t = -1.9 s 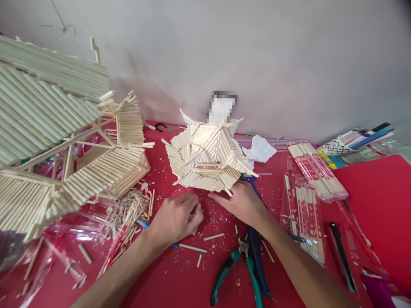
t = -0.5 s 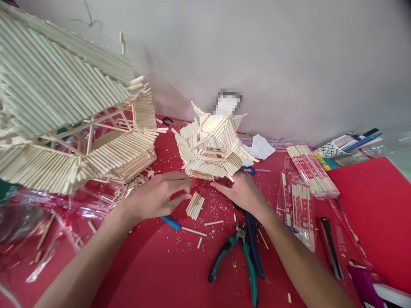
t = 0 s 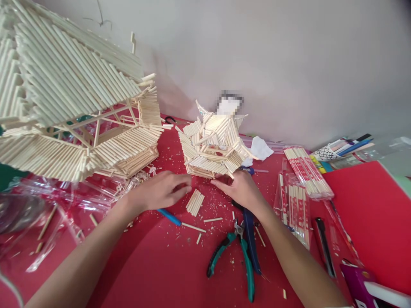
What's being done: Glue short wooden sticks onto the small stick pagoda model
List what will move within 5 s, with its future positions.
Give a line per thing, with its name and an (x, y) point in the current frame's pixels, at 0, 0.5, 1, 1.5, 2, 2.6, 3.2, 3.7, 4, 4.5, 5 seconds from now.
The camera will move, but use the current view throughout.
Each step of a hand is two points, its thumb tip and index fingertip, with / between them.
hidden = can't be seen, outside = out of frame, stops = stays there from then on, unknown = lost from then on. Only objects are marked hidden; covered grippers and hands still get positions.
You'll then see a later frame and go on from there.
left hand: (189, 188)/(183, 194) (162, 173)/(163, 180) (160, 173)/(165, 176) (169, 176)/(176, 180) (197, 181)/(212, 179) (203, 178)/(215, 178) (210, 177)/(215, 180) (208, 177)/(214, 179) (208, 177)/(215, 179) (203, 178)/(215, 181) (185, 183)/(195, 186)

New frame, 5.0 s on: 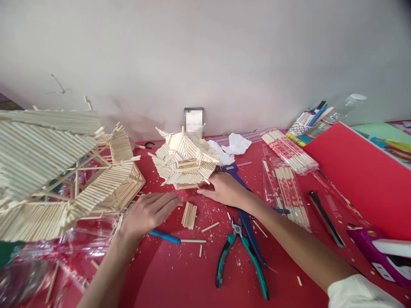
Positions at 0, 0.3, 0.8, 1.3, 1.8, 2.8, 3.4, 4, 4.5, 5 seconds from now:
left hand: (168, 204)/(180, 204) (152, 195)/(161, 197) (151, 192)/(158, 187) (149, 195)/(159, 190) (188, 200)/(190, 204) (197, 190)/(196, 195) (194, 210)/(192, 214) (170, 263)/(178, 270) (188, 222)/(188, 222) (189, 214)/(188, 219)
right hand: (199, 190)/(200, 188) (199, 191)/(200, 190) (199, 192)/(200, 193) (198, 192)/(199, 192) (198, 192)/(198, 193) (199, 193)/(203, 199) (216, 204)/(219, 215) (204, 218)/(209, 226) (203, 220)/(193, 209) (193, 219)/(191, 218)

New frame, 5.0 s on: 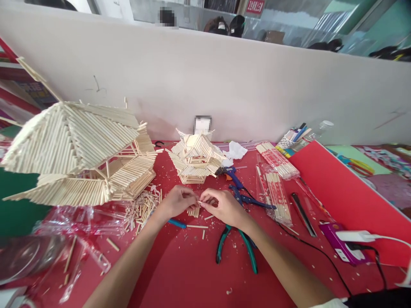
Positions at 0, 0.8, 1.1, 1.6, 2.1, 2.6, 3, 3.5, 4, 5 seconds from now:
short wooden stick: (200, 203) (211, 189) (212, 193) (207, 192) (210, 190) (213, 207) (251, 248) (239, 182) (213, 208) (204, 203)
left hand: (198, 200)/(197, 205) (181, 192)/(177, 199) (198, 201)/(196, 207) (202, 194)/(203, 197) (216, 215)/(216, 220) (195, 234)/(195, 237) (163, 193)/(162, 199) (161, 193)/(158, 201) (202, 211)/(209, 198) (204, 205)/(204, 201)
right hand: (202, 205)/(200, 204) (212, 190)/(210, 190) (213, 192)/(212, 194) (209, 191)/(208, 192) (212, 189)/(210, 190) (219, 202)/(215, 206) (247, 241)/(246, 250) (241, 184)/(239, 187) (214, 205)/(214, 208) (208, 205)/(207, 206)

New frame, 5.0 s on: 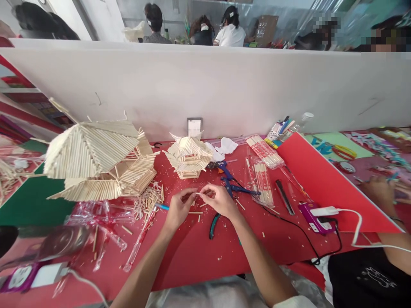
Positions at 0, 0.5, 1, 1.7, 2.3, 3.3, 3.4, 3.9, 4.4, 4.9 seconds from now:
short wooden stick: (198, 193) (206, 186) (202, 187) (196, 189) (190, 196) (190, 196) (189, 197) (191, 201) stops
left hand: (197, 194)/(198, 191) (182, 193)/(184, 193) (166, 193)/(164, 202) (176, 194)/(178, 196) (182, 198)/(188, 197) (182, 190)/(176, 198) (183, 191)/(183, 190) (186, 199)/(187, 201) stops
right hand: (200, 194)/(200, 195) (206, 188)/(209, 190) (203, 187)/(204, 188) (196, 190)/(198, 190) (190, 197)/(191, 198) (191, 198)/(188, 194) (191, 199)/(187, 195) (193, 204)/(188, 201) stops

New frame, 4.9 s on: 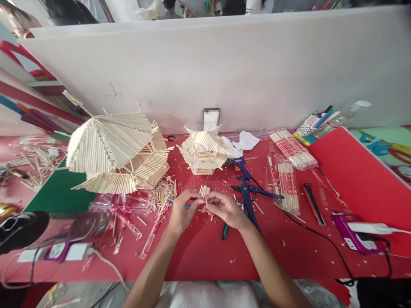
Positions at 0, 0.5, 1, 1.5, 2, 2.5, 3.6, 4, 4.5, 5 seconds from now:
short wooden stick: (205, 201) (211, 202) (212, 200) (208, 191) (212, 183) (212, 184) (211, 190) (210, 191) (210, 190) (210, 193)
left hand: (202, 199)/(201, 201) (185, 194)/(188, 197) (180, 197)/(186, 186) (204, 194)/(210, 193) (208, 184)/(210, 186) (209, 184)/(209, 188) (209, 191)/(208, 192) (205, 195)/(208, 196) (179, 186)/(181, 185) (207, 195)/(209, 195)
right hand: (206, 205)/(204, 203) (211, 205)/(207, 201) (209, 203)/(212, 200) (208, 191)/(210, 194) (213, 183)/(212, 184) (214, 185)/(212, 186) (216, 192)/(213, 192) (213, 194)/(211, 193) (213, 191)/(213, 190) (211, 193)/(209, 195)

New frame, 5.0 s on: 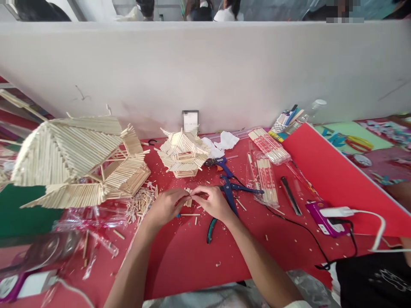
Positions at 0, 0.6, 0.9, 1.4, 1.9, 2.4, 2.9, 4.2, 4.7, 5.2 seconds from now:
blue hot glue gun: (219, 162) (218, 160) (224, 160) (231, 174) (229, 185) (226, 185) (225, 183) (230, 177) (229, 158) (222, 162)
short wooden stick: (191, 196) (190, 191) (187, 186) (192, 190) (193, 189) (194, 190) (194, 191) (195, 188) (192, 182) (192, 180)
left hand: (187, 198)/(190, 198) (189, 191)/(190, 193) (188, 188)/(189, 191) (191, 189)/(192, 191) (192, 189)/(193, 191) (193, 191)/(193, 192) (193, 192)/(194, 193) (193, 189)/(193, 193) (189, 184)/(189, 188) (190, 183)/(191, 186)
right hand: (191, 195)/(189, 197) (220, 166)/(226, 166) (227, 165)/(229, 167) (230, 181)/(227, 175) (223, 194)/(228, 191) (220, 191)/(227, 192) (220, 188)/(229, 190) (223, 184)/(226, 183) (229, 169)/(231, 170) (227, 174)/(234, 174)

